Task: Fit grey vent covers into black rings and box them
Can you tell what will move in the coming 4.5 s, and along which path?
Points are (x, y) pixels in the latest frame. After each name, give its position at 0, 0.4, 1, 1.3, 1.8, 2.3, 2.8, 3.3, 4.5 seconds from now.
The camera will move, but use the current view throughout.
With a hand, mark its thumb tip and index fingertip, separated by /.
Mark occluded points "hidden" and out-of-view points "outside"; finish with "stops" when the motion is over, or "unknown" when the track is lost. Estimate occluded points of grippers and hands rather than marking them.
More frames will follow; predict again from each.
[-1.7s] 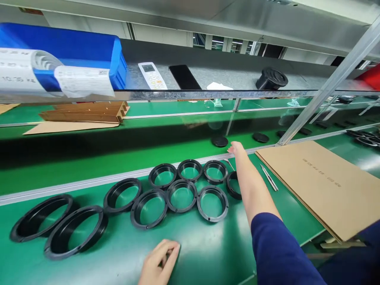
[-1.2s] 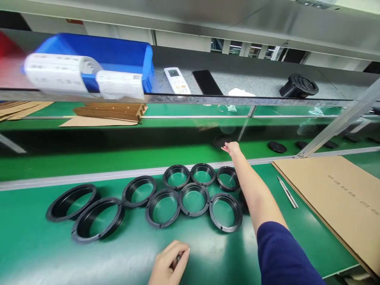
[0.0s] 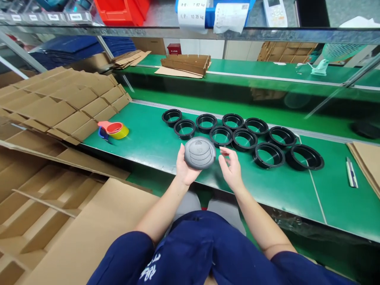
grey round louvred vent cover: (199, 153) (206, 158) (218, 155) (217, 155) (215, 156) (214, 157) (214, 156) (212, 155) (203, 151)
black flanged plastic ring: (221, 135) (221, 135) (221, 135) (221, 135) (221, 135) (221, 135) (221, 135) (221, 135) (202, 155)
left hand: (183, 144)/(201, 142) (192, 147)/(207, 146) (205, 144)/(219, 145) (204, 144)/(219, 145) (203, 145)/(215, 147) (204, 147)/(213, 145) (201, 145)/(214, 148) (198, 145)/(212, 146) (194, 157)/(194, 151)
right hand: (216, 157)/(214, 153) (218, 158)/(211, 150) (230, 152)/(219, 150) (232, 151)/(220, 148) (231, 151)/(218, 151) (231, 152)/(217, 151) (232, 152)/(218, 150) (223, 160)/(214, 152) (202, 164)/(206, 139)

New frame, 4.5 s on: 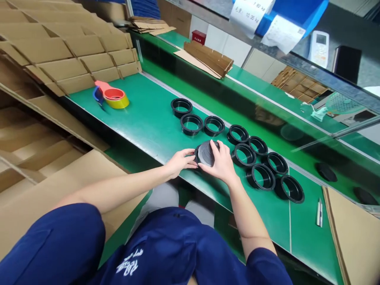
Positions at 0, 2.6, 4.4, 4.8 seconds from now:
grey round louvred vent cover: (207, 154) outside hidden hidden
grey round louvred vent cover: (325, 171) hidden (329, 151) (326, 123)
black flanged plastic ring: (203, 158) outside hidden hidden
left hand: (195, 157)/(196, 151) outside unknown

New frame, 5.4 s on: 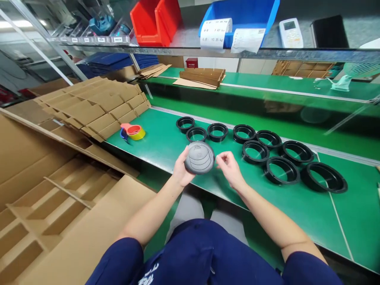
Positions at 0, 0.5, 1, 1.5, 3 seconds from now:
grey round louvred vent cover: (199, 158) (207, 168) (213, 162) (215, 162) (202, 161)
black flanged plastic ring: (197, 135) (197, 135) (197, 135) (197, 135) (206, 167)
left hand: (188, 147)/(200, 147) (197, 153)/(209, 156) (203, 148)/(215, 153) (210, 149)/(220, 156) (189, 164)/(193, 163)
right hand: (215, 157)/(215, 159) (216, 163)/(207, 163) (232, 151)/(218, 153) (207, 177)/(213, 150) (201, 160)/(202, 145)

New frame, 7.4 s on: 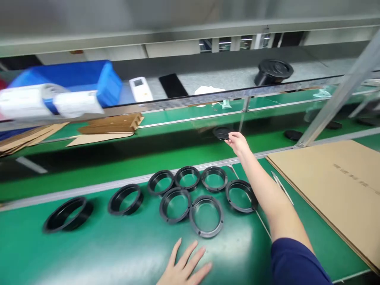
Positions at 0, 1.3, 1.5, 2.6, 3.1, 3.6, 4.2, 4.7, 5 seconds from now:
grey round louvred vent cover: (224, 133) hidden outside outside outside outside outside outside outside

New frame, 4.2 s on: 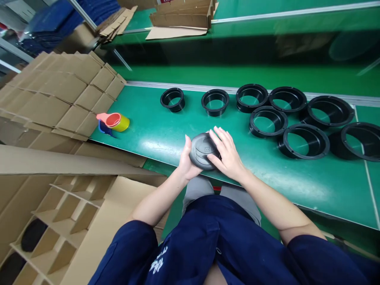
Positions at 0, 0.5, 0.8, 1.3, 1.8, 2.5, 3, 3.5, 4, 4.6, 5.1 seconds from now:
grey round louvred vent cover: (205, 151) (215, 156) (216, 158) (217, 159) (207, 150) (208, 150) (210, 150) (209, 146) (212, 144) (210, 144) (207, 147)
left hand: (190, 137)/(212, 136) (200, 139)/(220, 139) (199, 141)/(221, 142) (199, 143)/(222, 144) (186, 133)/(211, 130) (188, 133)/(212, 131) (189, 137)/(210, 132) (187, 133)/(206, 132) (204, 135)/(203, 137) (202, 138)/(204, 131) (191, 135)/(208, 133)
right hand: (206, 157)/(207, 135) (206, 157)/(211, 131) (216, 146)/(209, 137) (221, 142)/(213, 138) (204, 177)/(194, 159) (207, 166)/(204, 144) (205, 164)/(208, 135) (224, 140)/(217, 133) (224, 140)/(220, 134) (225, 137)/(218, 135) (210, 153)/(208, 134)

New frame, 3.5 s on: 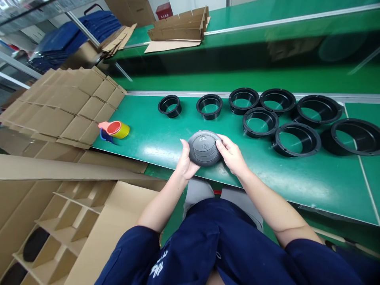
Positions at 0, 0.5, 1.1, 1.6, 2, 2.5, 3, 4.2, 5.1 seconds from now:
black flanged plastic ring: (170, 106) (170, 106) (170, 106) (170, 106) (170, 106) (170, 106) (170, 106) (194, 152) (202, 157)
left hand: (183, 136)/(201, 134) (199, 138)/(199, 140) (197, 141)/(200, 134) (187, 138)/(203, 136) (184, 138)/(202, 139) (187, 138)/(203, 137) (183, 137)/(200, 136) (187, 151)/(188, 145) (182, 159)/(185, 155)
right hand: (218, 141)/(211, 135) (218, 141)/(215, 136) (219, 139)/(213, 137) (206, 154)/(204, 137) (202, 169)/(190, 157) (210, 149)/(204, 148) (202, 162)/(199, 145) (195, 162)/(195, 135) (204, 132)/(207, 122)

